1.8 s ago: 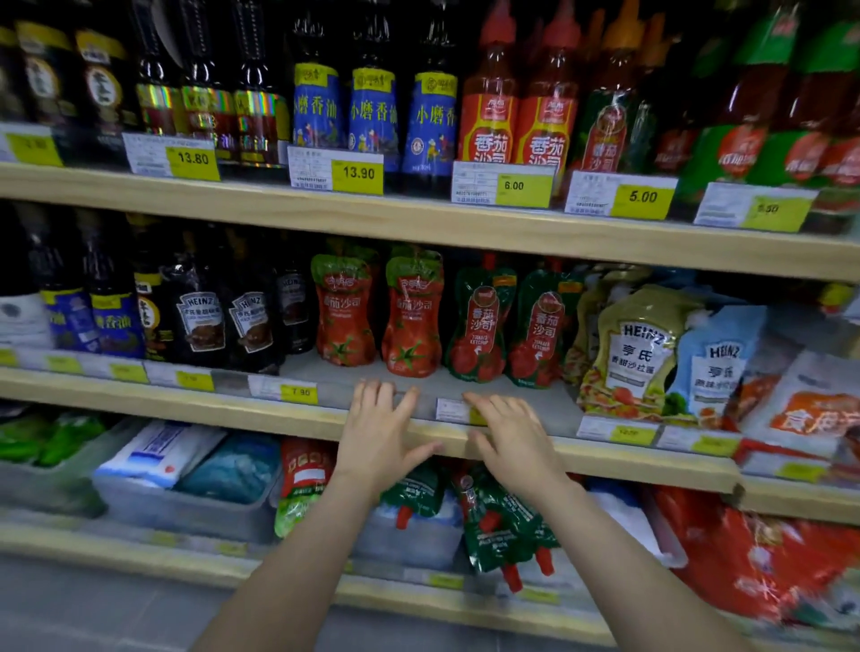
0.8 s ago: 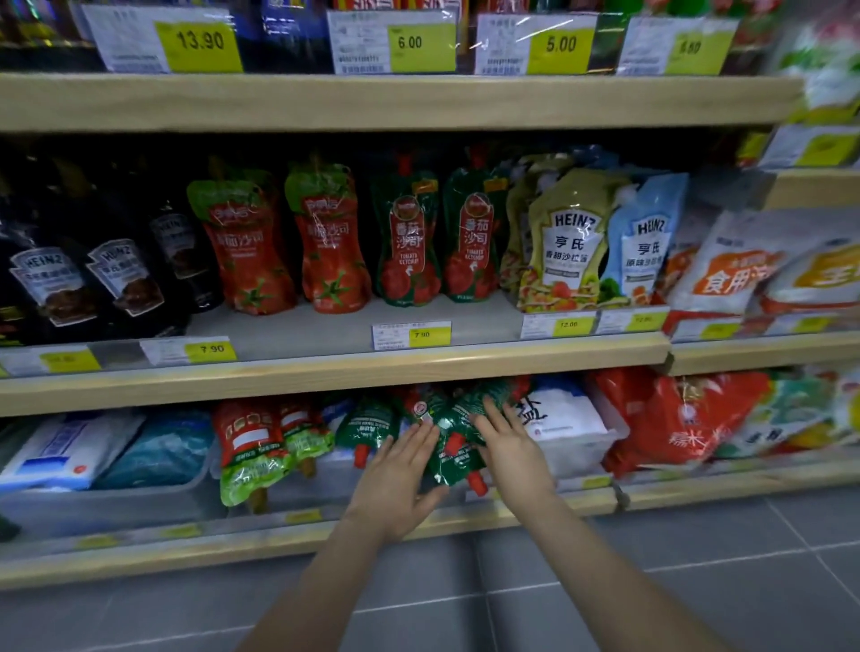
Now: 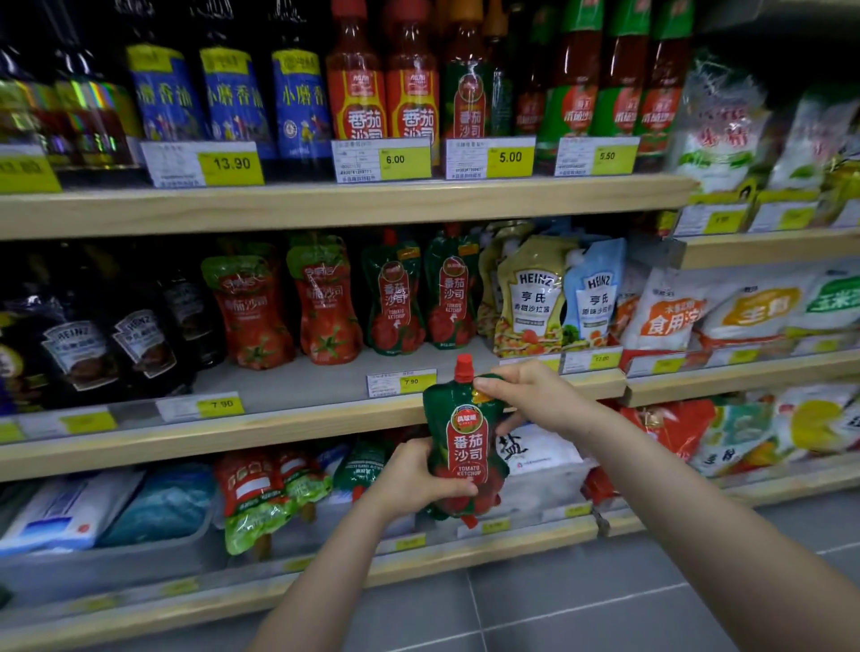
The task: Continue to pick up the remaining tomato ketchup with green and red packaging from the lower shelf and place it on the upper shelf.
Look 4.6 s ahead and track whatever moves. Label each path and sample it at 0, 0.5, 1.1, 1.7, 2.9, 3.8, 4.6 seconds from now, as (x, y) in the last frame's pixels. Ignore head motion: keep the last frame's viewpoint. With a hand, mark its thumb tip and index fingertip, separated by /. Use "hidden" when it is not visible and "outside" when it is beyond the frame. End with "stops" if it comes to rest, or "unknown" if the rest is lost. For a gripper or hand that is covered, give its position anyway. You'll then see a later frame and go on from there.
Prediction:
dark green ketchup pouch: (465, 444) (433, 450) (417, 304) (395, 307) (391, 295) stops
dark green ketchup pouch: (444, 487) (444, 487) (444, 487) (444, 487) (444, 487) (444, 487) (420, 442)
left hand: (480, 490)/(469, 456) (449, 497)/(441, 467) (342, 386)/(327, 361) (341, 405)/(312, 390) (340, 405)/(311, 395) (438, 547)/(441, 470) (433, 446)/(431, 429)
right hand: (471, 380)/(464, 393) (445, 383)/(443, 391) (411, 319)/(434, 283) (383, 310)/(421, 290) (385, 322)/(416, 303) (492, 395)/(490, 356) (494, 399)/(490, 356)

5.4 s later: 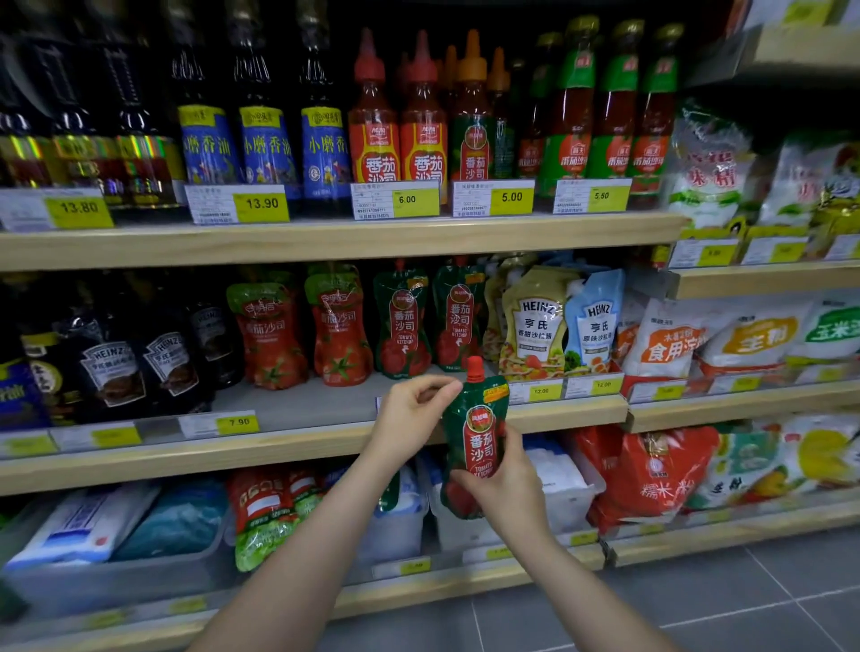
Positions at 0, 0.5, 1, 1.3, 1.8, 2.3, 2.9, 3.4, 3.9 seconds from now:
dark green ketchup pouch: (474, 444) (487, 321) (471, 326) (471, 328) (469, 316) (458, 317) stops
dark green ketchup pouch: (477, 482) (477, 482) (477, 482) (477, 482) (477, 482) (477, 482) (477, 482) (465, 462) (482, 455)
left hand: (457, 383)/(465, 386) (378, 422)/(362, 393) (377, 423)/(363, 390) (378, 422)/(363, 391) (378, 423)/(362, 390) (382, 417)/(361, 393) (486, 552)/(489, 498) (442, 500)/(462, 458) (475, 401)/(473, 407)
right hand: (450, 473)/(490, 424) (454, 351)/(497, 309) (446, 347)/(481, 328) (453, 356)/(488, 334) (466, 345)/(485, 323) (478, 379)/(490, 354) (513, 402)/(515, 376) (515, 404)/(516, 373) (458, 495)/(487, 422)

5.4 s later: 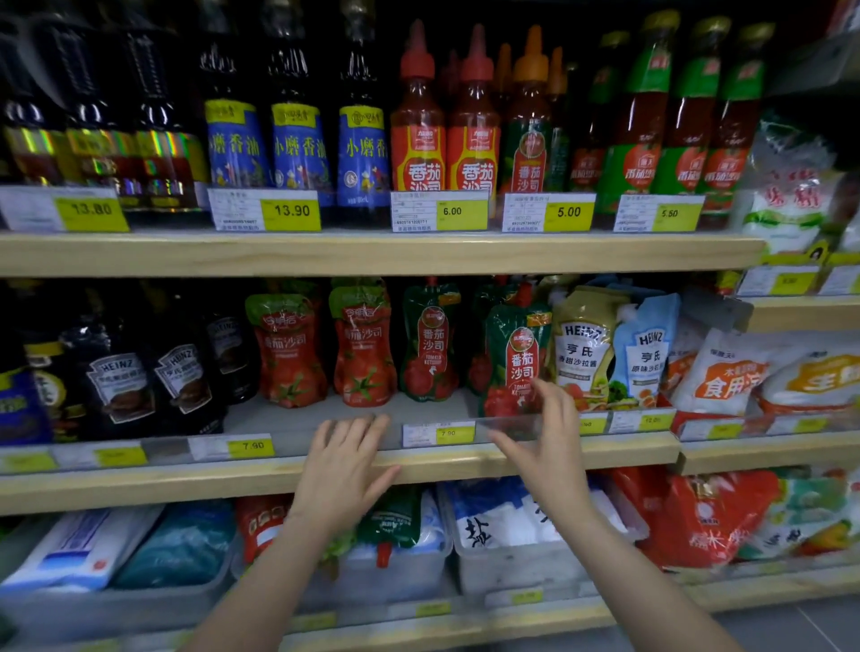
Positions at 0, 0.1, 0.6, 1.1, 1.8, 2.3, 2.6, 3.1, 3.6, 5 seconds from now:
dark green ketchup pouch: (391, 518) (391, 518) (391, 518) (391, 507) (424, 479) (436, 366) stops
red ketchup pouch with light green top: (263, 526) (263, 526) (263, 526) (263, 526) (263, 526) (263, 526) (263, 526) (263, 526) (263, 526) (246, 534)
left hand: (398, 460)/(378, 423) (353, 462)/(332, 424) (306, 471)/(291, 419) (311, 474)/(289, 421) (426, 526)/(414, 484) (437, 400)/(420, 364) (446, 410)/(435, 382) (357, 448)/(345, 419) (244, 483)/(253, 430) (250, 562)/(249, 517)
right hand: (489, 427)/(530, 378) (470, 463)/(497, 417) (381, 568)/(369, 531) (396, 526)/(383, 505) (490, 419)/(479, 405) (557, 430)/(550, 406) (563, 437)/(551, 408) (528, 449)/(519, 405) (325, 475)/(325, 423) (258, 512)/(246, 510)

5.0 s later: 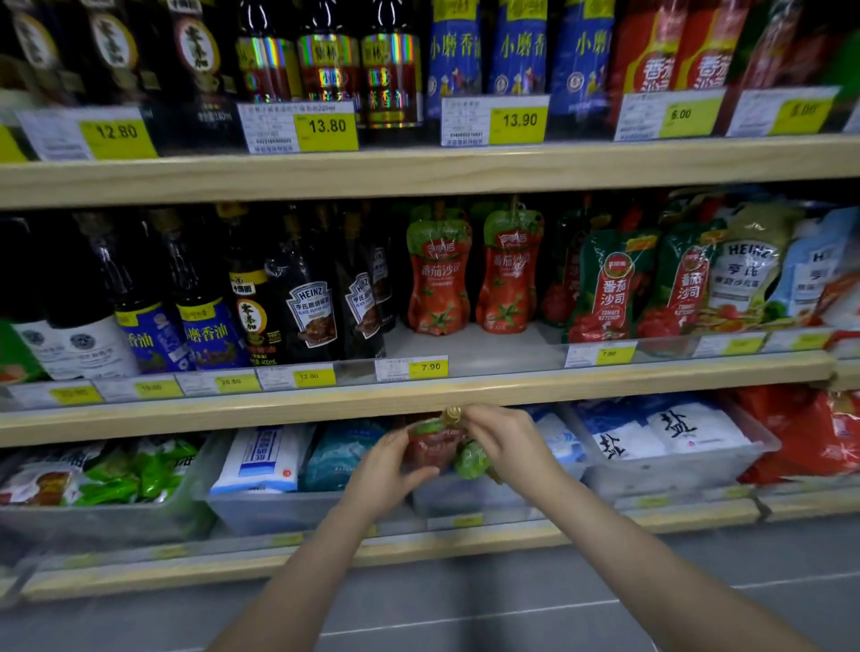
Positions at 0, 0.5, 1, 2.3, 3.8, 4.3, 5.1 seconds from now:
red ketchup pouch with light green top: (434, 442) (474, 422) (545, 332) (543, 282) stops
red ketchup pouch with light green top: (474, 458) (474, 458) (474, 458) (474, 458) (495, 412) (453, 280) (443, 294)
left hand: (435, 466)/(421, 430) (479, 453)/(471, 435) (465, 385)/(445, 342) (490, 495)/(502, 434) (504, 360)/(498, 342) (407, 418)/(391, 354) (439, 385)/(401, 327)
right hand: (466, 420)/(453, 419) (476, 385)/(496, 361) (522, 334)/(557, 299) (592, 383)/(588, 341) (497, 424)/(494, 398) (457, 299)/(457, 270) (477, 314)/(495, 281)

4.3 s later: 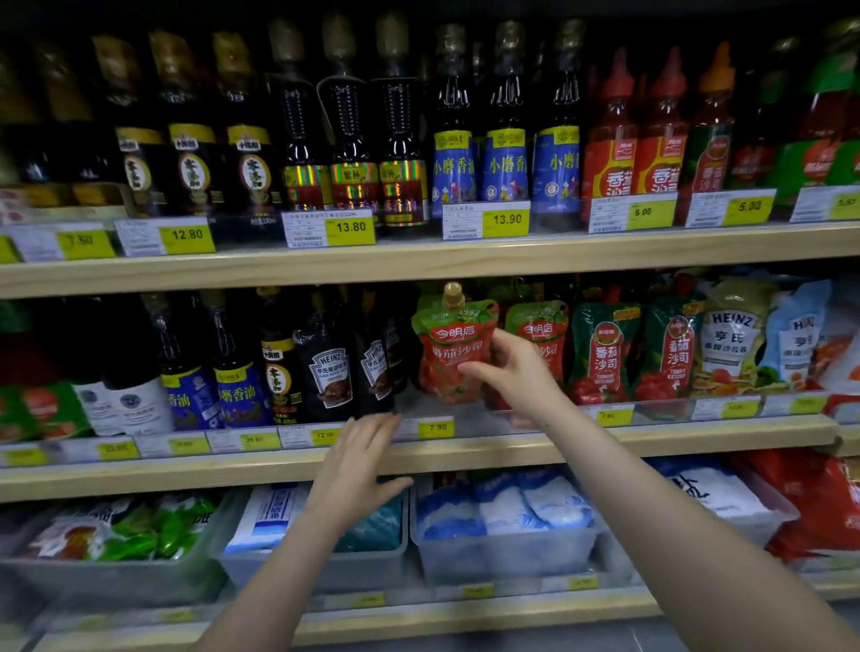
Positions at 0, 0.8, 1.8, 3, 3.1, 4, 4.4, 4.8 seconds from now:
red ketchup pouch with light green top: (536, 343) (536, 343) (526, 356) stops
left hand: (413, 477)/(400, 415) (443, 444)/(409, 389) (468, 388)/(427, 363) (627, 384)/(565, 354) (624, 380)/(565, 350) (619, 378)/(565, 352) (627, 376)/(566, 349) (498, 388)/(435, 361)
right hand: (458, 365)/(457, 340) (478, 378)/(494, 347) (506, 376)/(540, 364) (657, 374)/(701, 347) (652, 373)/(695, 343) (650, 375)/(685, 350) (651, 374)/(685, 351) (576, 388)/(604, 342)

